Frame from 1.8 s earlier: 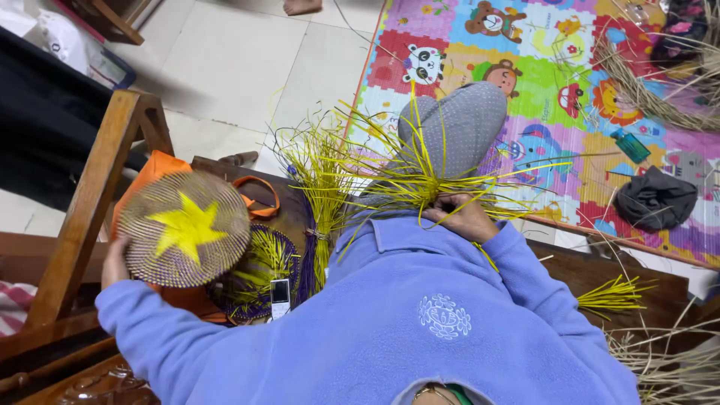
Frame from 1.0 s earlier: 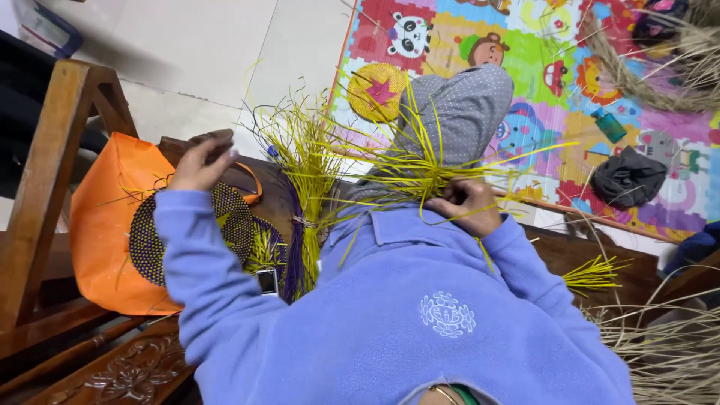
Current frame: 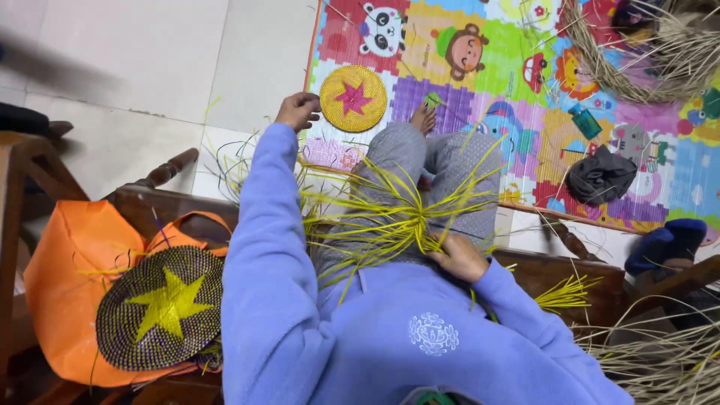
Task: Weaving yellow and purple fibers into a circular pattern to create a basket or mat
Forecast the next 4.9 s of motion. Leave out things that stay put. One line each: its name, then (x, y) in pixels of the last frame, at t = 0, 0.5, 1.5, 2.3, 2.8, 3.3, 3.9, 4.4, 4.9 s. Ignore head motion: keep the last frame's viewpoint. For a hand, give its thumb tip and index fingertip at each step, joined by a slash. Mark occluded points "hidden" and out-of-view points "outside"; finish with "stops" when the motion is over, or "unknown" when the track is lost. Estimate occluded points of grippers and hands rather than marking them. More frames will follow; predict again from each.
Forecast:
purple woven disc with yellow star: (163, 307) (163, 307) (163, 307) (163, 307) (163, 307) (163, 307) (163, 307) (146, 251) (100, 165)
yellow woven disc with pink star: (353, 98) (353, 98) (353, 98) (290, 87) (234, 60) (298, 88) (445, 154) (483, 93) (483, 69)
unfinished weave of radiating yellow fibers: (419, 216) (447, 186) (446, 208) (418, 168) (430, 220) (387, 256) (420, 256) stops
left hand: (316, 104)/(318, 100) (330, 121)/(325, 122) (325, 132)/(319, 143) (277, 107)/(271, 110) (214, 105)/(208, 104) unknown
right hand: (431, 255)/(430, 246) (457, 213)/(459, 202) (396, 103)/(407, 98) (394, 99)/(401, 92) (449, 248)/(445, 235) (426, 282)/(415, 251) (550, 222)/(520, 173) (551, 160)/(515, 111) (479, 195)/(498, 167)

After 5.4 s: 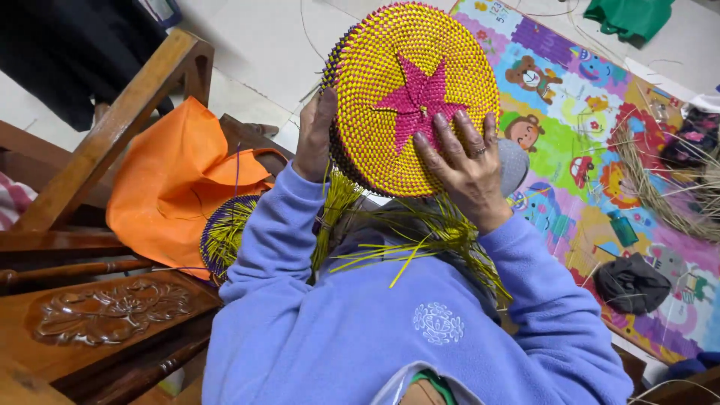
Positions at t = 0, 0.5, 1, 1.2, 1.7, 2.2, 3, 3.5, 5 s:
purple woven disc with yellow star: (335, 124) (367, 89) (404, 49) (434, 87) (399, 134) (398, 98) (421, 113) (409, 107) (413, 127)
yellow woven disc with pink star: (416, 101) (414, 95) (427, 85) (435, 115) (381, 154) (473, 107) (500, 87) (484, 105) (469, 128)
left hand: (329, 89)/(359, 83) (367, 114)/(359, 87) (369, 125)/(368, 86) (379, 137)/(393, 106) (341, 129)/(337, 115) (342, 122)/(336, 122) (358, 160)/(312, 104) (364, 126)/(335, 118) (364, 152)/(361, 144)
right hand: (435, 149)/(414, 136) (435, 147)/(413, 135) (458, 142)/(561, 60) (467, 122)/(525, 57) (469, 155)/(453, 146) (490, 146)/(516, 103) (469, 135)/(491, 123) (440, 152)/(467, 133) (442, 153)/(447, 147)

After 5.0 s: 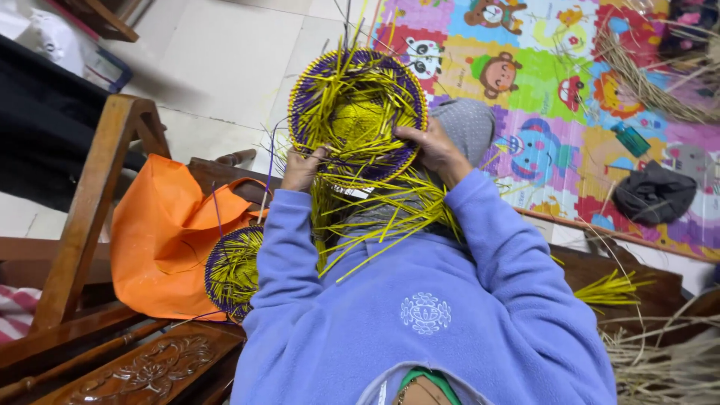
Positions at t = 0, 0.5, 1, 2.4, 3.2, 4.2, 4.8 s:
purple woven disc with yellow star: (358, 116) (360, 113) (360, 110) (363, 110) (361, 111) (320, 89) (177, 132)
yellow woven disc with pink star: (421, 96) (426, 104) (426, 93) (428, 96) (428, 97) (377, 71) (225, 106)
left hand: (323, 154)/(319, 147) (326, 147)/(321, 140) (329, 145)/(318, 129) (334, 150)/(326, 139) (334, 152)/(324, 135) (293, 128)/(288, 129) (186, 162)/(186, 158)
right hand: (395, 133)/(399, 124) (398, 139)/(401, 124) (398, 143)/(401, 124) (398, 145)/(403, 122) (398, 145)/(403, 121) (391, 128)/(392, 111) (390, 134)/(385, 122)

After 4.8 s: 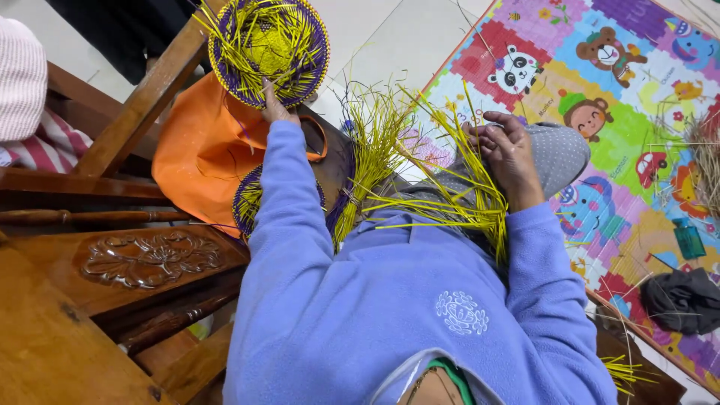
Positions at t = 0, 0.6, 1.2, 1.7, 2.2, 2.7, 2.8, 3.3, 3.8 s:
purple woven disc with yellow star: (270, 48) (272, 47) (285, 47) (427, 59) (442, 83) (302, 96) (252, 116) (270, 220) (263, 207)
yellow woven disc with pink star: (324, 39) (330, 37) (345, 40) (502, 59) (524, 73) (477, 74) (471, 65) (458, 73) (465, 67)
left hand: (267, 82)/(267, 77) (266, 77)/(268, 83) (277, 76)/(273, 81) (386, 78)/(377, 66) (403, 86)/(391, 55) (255, 78)/(247, 64) (200, 101)/(196, 90) (224, 187)/(209, 177) (239, 179)/(239, 171)
right hand: (490, 131)/(488, 117) (489, 132)/(487, 123) (489, 132)/(487, 125) (499, 121)/(487, 115) (509, 126)/(496, 115) (516, 122)/(509, 106) (511, 117)/(506, 98) (502, 114)/(494, 98) (510, 112)/(502, 96)

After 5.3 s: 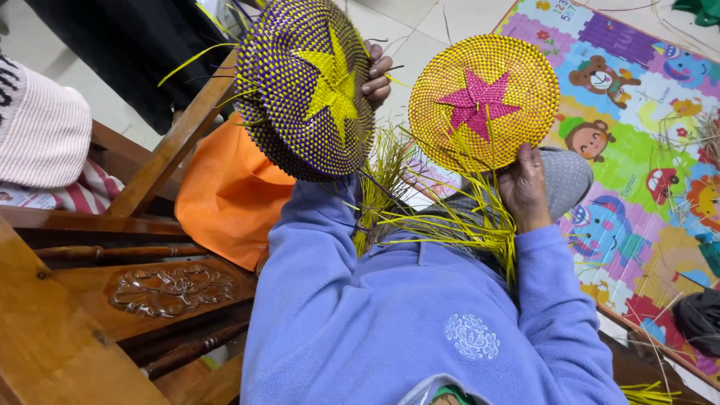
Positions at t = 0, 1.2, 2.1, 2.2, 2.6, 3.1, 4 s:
purple woven disc with yellow star: (270, 84) (327, 218) stops
yellow woven disc with pink star: (484, 104) (538, 36) (425, 99) (437, 68) hidden hidden hidden
left hand: (193, 138)/(198, 142) (293, 143)/(284, 129) (339, 164)/(335, 158) (341, 158)/(338, 153) (344, 147)/(341, 144) (351, 144)/(348, 138) (358, 164)/(366, 147)
right hand: (525, 144)/(522, 134) (585, 62)/(585, 48) (477, 92)/(471, 86) (488, 58)/(483, 54) outside (562, 135)/(559, 131) (516, 280)/(561, 223)

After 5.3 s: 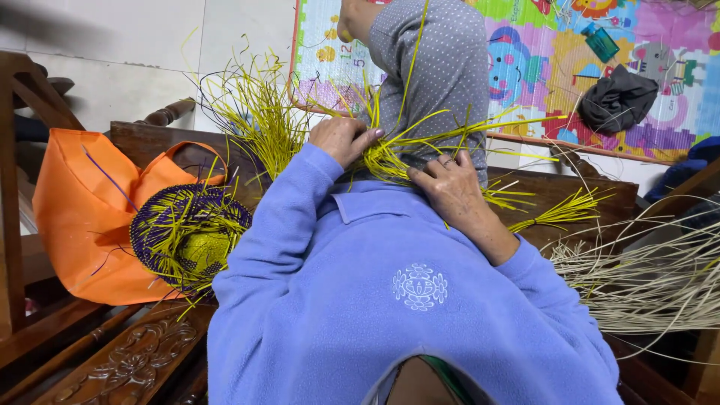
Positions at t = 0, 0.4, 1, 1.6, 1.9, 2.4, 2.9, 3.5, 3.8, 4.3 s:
unfinished weave of radiating yellow fibers: (382, 152) (390, 85) (444, 105) (453, 125) (450, 127) (433, 121) (432, 122) (435, 127) (434, 125) (437, 135)
left hand: (377, 133)/(358, 145) (394, 113)/(379, 117) (445, 124)/(431, 124) (456, 140)/(445, 145) (447, 133)/(439, 142) (434, 135)/(429, 131) (435, 145)/(431, 139) (433, 139)/(422, 139) (431, 145)/(425, 143) (425, 148)/(422, 149)
right hand: (414, 173)/(411, 174) (485, 115)/(469, 109) (627, 290)/(617, 240) (443, 162)/(453, 154) (446, 160)/(449, 158) (445, 151)/(446, 151) (449, 145)/(447, 130) (463, 144)/(464, 137) (446, 160)/(445, 147) (394, 199)/(396, 194)

